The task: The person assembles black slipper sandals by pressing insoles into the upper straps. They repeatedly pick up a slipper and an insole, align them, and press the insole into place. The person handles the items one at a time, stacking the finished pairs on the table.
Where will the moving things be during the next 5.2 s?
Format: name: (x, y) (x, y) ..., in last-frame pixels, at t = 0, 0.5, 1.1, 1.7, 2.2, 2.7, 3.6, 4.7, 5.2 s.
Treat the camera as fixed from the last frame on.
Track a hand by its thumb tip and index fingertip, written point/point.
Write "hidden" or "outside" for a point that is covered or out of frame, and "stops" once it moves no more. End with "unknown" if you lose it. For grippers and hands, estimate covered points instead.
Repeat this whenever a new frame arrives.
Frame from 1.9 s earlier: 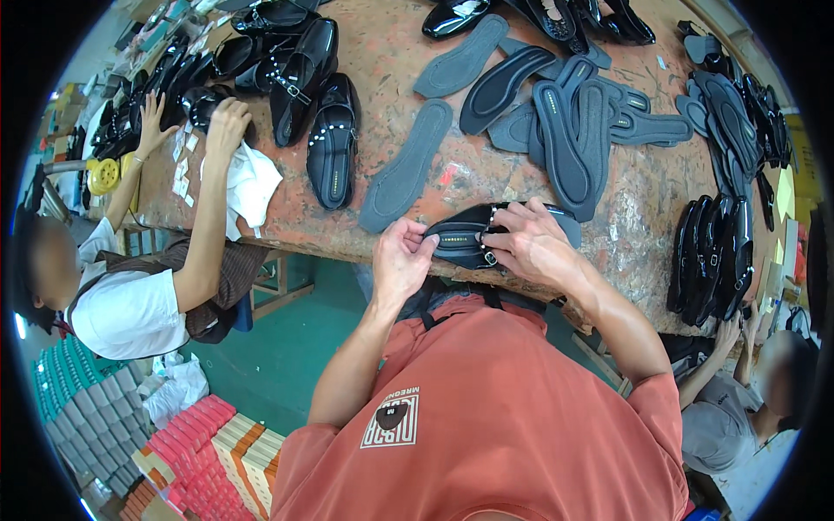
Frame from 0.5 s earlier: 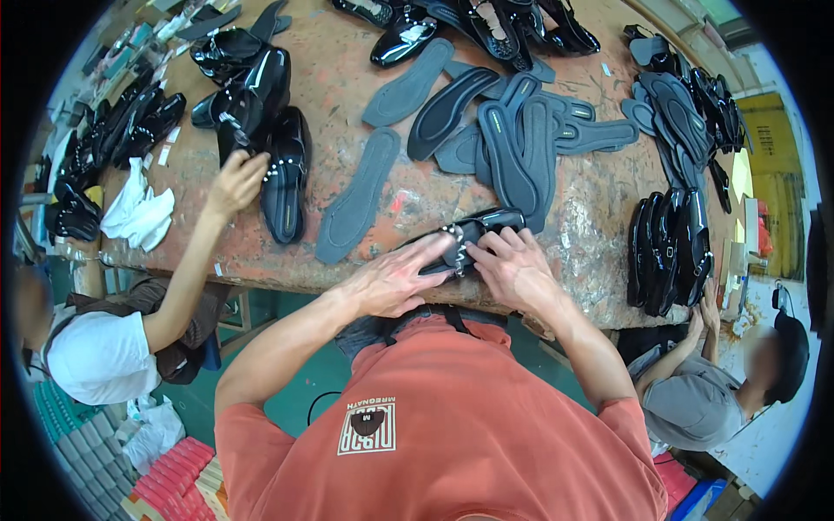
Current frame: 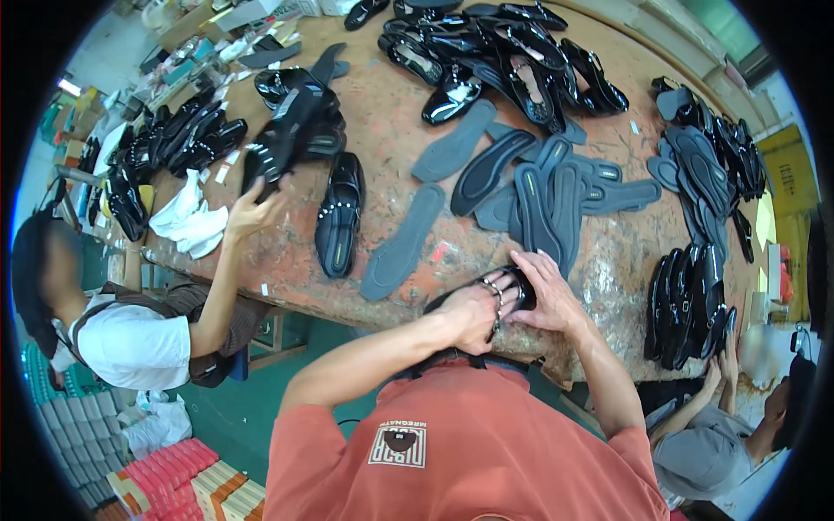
black studded slipper: (485, 297) (484, 298) (522, 288) (256, 176) stops
black studded slipper: (452, 98) (452, 98) (452, 98) (452, 98) (405, 140) (500, 308) (500, 308) (486, 301) (487, 299)
dark padded insole: (532, 215) (532, 215) (532, 215) (554, 219) (586, 228) (488, 277) (588, 248) (477, 304) (476, 305)
gray insole: (564, 208) (564, 208) (564, 208) (535, 235) (573, 215) (511, 254) (432, 157) stops
left hand: (480, 341)/(507, 299) (452, 327)/(457, 281) (489, 309)/(531, 275) (368, 136)/(347, 119) (425, 176)/(401, 176) (468, 256)/(467, 243) (428, 235)/(422, 209) (418, 305)/(419, 292) (418, 305)/(420, 291)
right hand: (513, 323)/(513, 253) (510, 323)/(511, 266) (529, 334)/(508, 296) (558, 222)/(577, 214) (584, 247)/(596, 238) (501, 287)/(512, 276) (583, 270)/(604, 254) (490, 319)/(485, 308) (490, 319)/(481, 310)

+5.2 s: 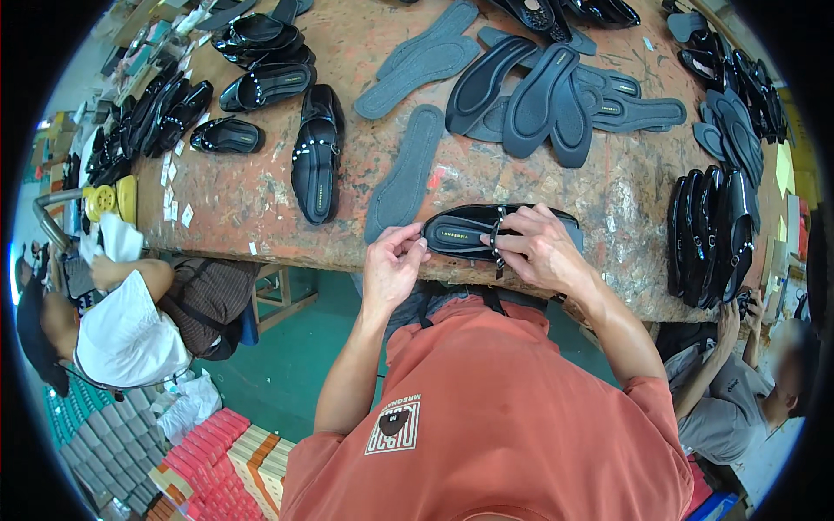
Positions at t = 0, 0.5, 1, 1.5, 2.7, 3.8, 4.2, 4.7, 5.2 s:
black studded slipper: (495, 232) (494, 234) (499, 237) (503, 232) (502, 223) (253, 109) stops
black studded slipper: outside outside outside outside outside outside outside (510, 221) (497, 227)
dark padded insole: (485, 237) (484, 237) (506, 235) (518, 232) (487, 226) hidden hidden hidden hidden
dark padded insole: (486, 83) (486, 83) (486, 83) (486, 83) (486, 83) (476, 93) (535, 218) (586, 210) (493, 229)
left hand: (420, 242)/(420, 226) (438, 235)/(425, 222) (468, 295)/(490, 250) (483, 279)/(509, 240) (471, 257)/(475, 202) (344, 42)/(323, 38) (353, 19)/(355, 23) (462, 205)/(467, 199) (431, 248)/(423, 225)
right hand: (501, 253)/(491, 243) (500, 254)/(483, 239) (536, 238)/(528, 206) (531, 248)/(532, 228) (545, 253)/(539, 206) (479, 85)/(486, 61) (542, 252)/(549, 223) (600, 242)/(612, 222) (512, 243)/(505, 233)

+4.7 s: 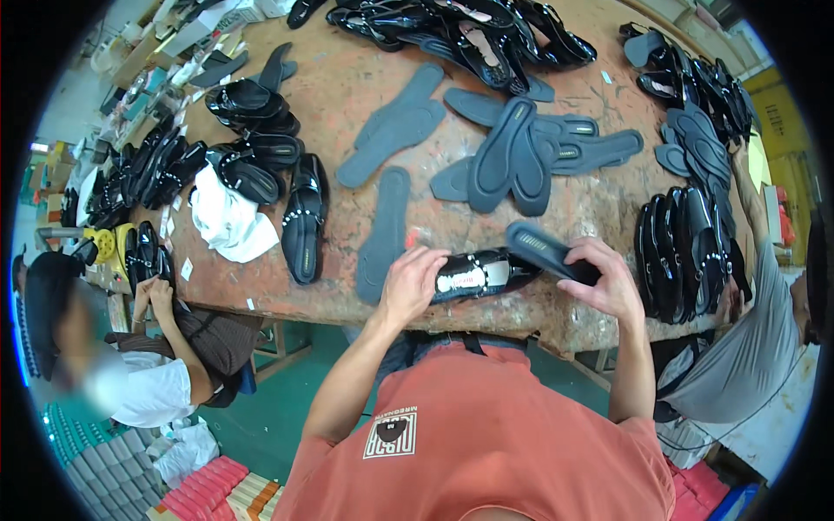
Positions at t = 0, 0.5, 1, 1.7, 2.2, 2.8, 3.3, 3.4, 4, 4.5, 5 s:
black studded slipper: (480, 274) (469, 280) (467, 278) (485, 278) (479, 276) (478, 275) (497, 256) (530, 252) (206, 168) (226, 157) (226, 157)
black studded slipper: (485, 52) (485, 52) (485, 52) (485, 52) (485, 52) (485, 52) (485, 52) (485, 52) (485, 52) (474, 65) (417, 225)
dark padded insole: (553, 254) (468, 280) (464, 280) (496, 273) (490, 271) hidden hidden hidden hidden hidden hidden
gray padded insole: (384, 234) (384, 234) (384, 234) (384, 234) (384, 234) (384, 234) (384, 234) (384, 234) (384, 234) (414, 281) (553, 250)
left hand: (438, 262)/(442, 255) (413, 301)/(405, 280) (422, 300)/(406, 284) (447, 329)/(474, 286) (452, 323)/(477, 285) (483, 316)/(510, 273) (477, 282)/(494, 217) (512, 279)/(555, 225) (233, 198)/(217, 212) (475, 70)/(463, 82) (377, 252)/(382, 255)
right hand: (567, 282)/(577, 262) (485, 293)/(478, 284) (477, 291)/(464, 282) (499, 290)/(505, 281) (497, 288)/(499, 276) (509, 299)/(517, 229) (522, 304)/(527, 282) (537, 303)/(539, 279) (387, 239)/(422, 205) (420, 260)/(416, 250) (566, 249)/(542, 234)

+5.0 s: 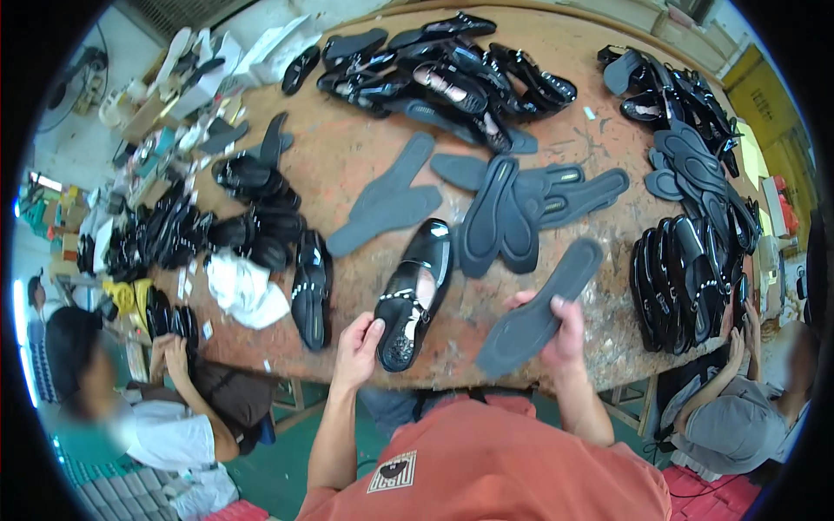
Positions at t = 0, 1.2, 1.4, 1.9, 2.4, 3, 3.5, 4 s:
black studded slipper: (414, 293) (451, 338) (450, 338) (451, 338) (451, 342) (452, 339) (461, 339) (439, 332)
gray padded insole: (541, 307) (439, 350) (437, 348) (440, 349) (450, 345) (453, 338) (439, 339) (424, 340)
left hand: (381, 318)/(387, 319) (413, 366)/(403, 340) (411, 365)/(402, 340) (410, 345)/(403, 340) (437, 384)/(454, 348) (450, 380)/(464, 343) (480, 368)/(494, 324) (429, 357)/(413, 307)
right hand: (556, 303)/(534, 291) (467, 347)/(461, 344) (467, 346)/(464, 344) (469, 347)/(453, 343) (504, 318)/(503, 294) (482, 337)/(484, 332) (501, 348)/(493, 283) (498, 355)/(489, 327)

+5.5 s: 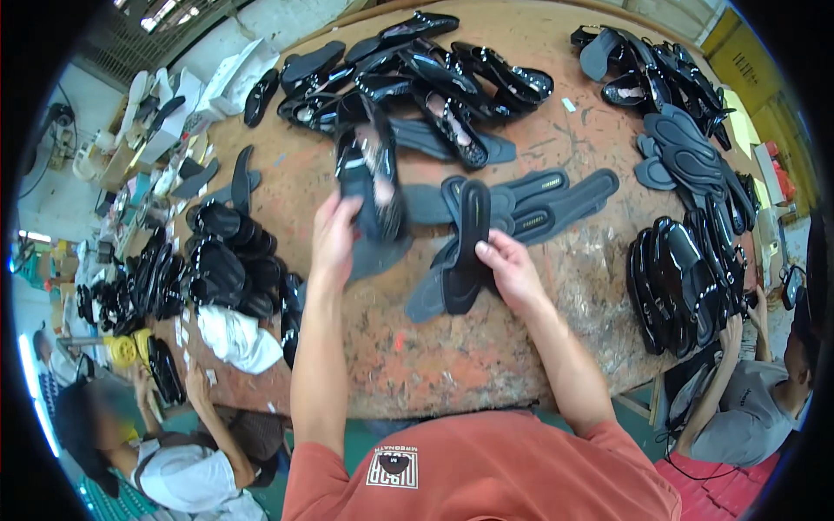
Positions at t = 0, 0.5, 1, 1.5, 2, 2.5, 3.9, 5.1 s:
black studded slipper: (369, 163) (444, 364) (444, 364) (474, 360) (462, 364) (462, 365) (484, 358) (465, 355)
dark padded insole: (468, 247) (457, 251) (538, 324) (504, 362) (453, 375) (451, 376) hidden hidden
left hand: (359, 200)/(367, 191) (419, 289)/(404, 263) (391, 339)/(385, 325) (414, 355)/(412, 347) (406, 386)/(402, 370) (418, 389)/(405, 374) (483, 394)/(509, 346) (441, 400)/(445, 376)
right hand: (478, 244)/(469, 237) (460, 242)/(451, 236) (531, 335)/(549, 310) (524, 373)/(505, 364) (473, 382)/(460, 376) (471, 378)/(456, 371) (516, 367)/(501, 305) (529, 369)/(520, 355)

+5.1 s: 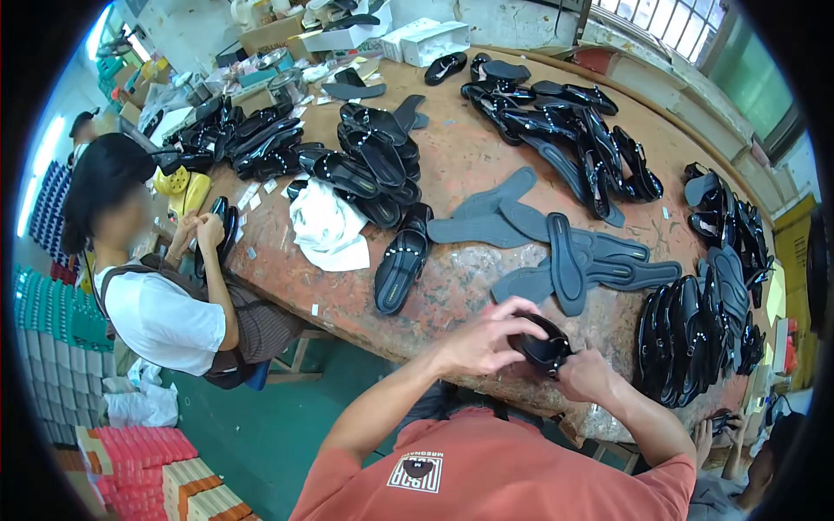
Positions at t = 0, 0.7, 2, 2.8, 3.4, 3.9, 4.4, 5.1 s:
black studded slipper: (540, 343) (328, 268) (326, 261) stops
black studded slipper: (594, 186) (594, 186) (594, 186) (518, 342) (506, 346) (508, 347) (505, 346) (522, 350)
dark padded insole: (407, 112) (406, 112) (631, 326) (584, 334) (503, 347) (502, 348) (501, 349) (525, 346)
gray insole: (417, 121) (392, 118) (538, 280) stops
left hand: (519, 361)/(544, 337) (365, 312)/(351, 299) (581, 212)/(575, 195) (488, 331)/(482, 321) (469, 366)/(451, 339) (468, 368)/(452, 338) (461, 352)/(453, 341) (474, 393)/(506, 361)
right hand: (561, 389)/(556, 377) (419, 130)/(444, 124) (615, 352)/(621, 343) (577, 368)/(595, 345) (517, 362)/(506, 352) (517, 362)/(502, 352) (517, 363)/(500, 353) (554, 350)/(556, 339)

